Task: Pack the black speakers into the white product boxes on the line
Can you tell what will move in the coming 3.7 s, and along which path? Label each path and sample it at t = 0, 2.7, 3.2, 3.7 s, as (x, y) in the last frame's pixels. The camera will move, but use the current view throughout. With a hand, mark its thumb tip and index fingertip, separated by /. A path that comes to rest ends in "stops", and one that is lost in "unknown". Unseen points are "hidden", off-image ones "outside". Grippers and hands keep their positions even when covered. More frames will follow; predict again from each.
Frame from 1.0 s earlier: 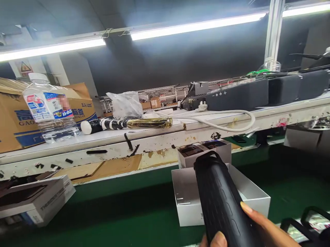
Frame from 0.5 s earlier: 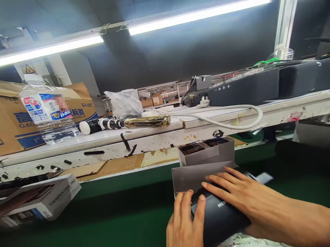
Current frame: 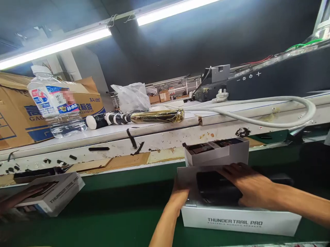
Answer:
black cylindrical speaker: (227, 187) (207, 193) (201, 186) (192, 183)
left hand: (190, 179)/(183, 171) (206, 196)/(196, 175) (208, 203)/(202, 170) (195, 192)/(187, 162)

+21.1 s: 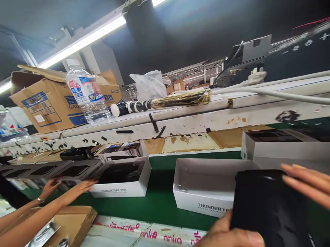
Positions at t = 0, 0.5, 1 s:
black cylindrical speaker: (268, 209) (216, 167) (209, 185)
left hand: outside/(266, 212) (178, 166)/(172, 162) (180, 168)/(180, 165)

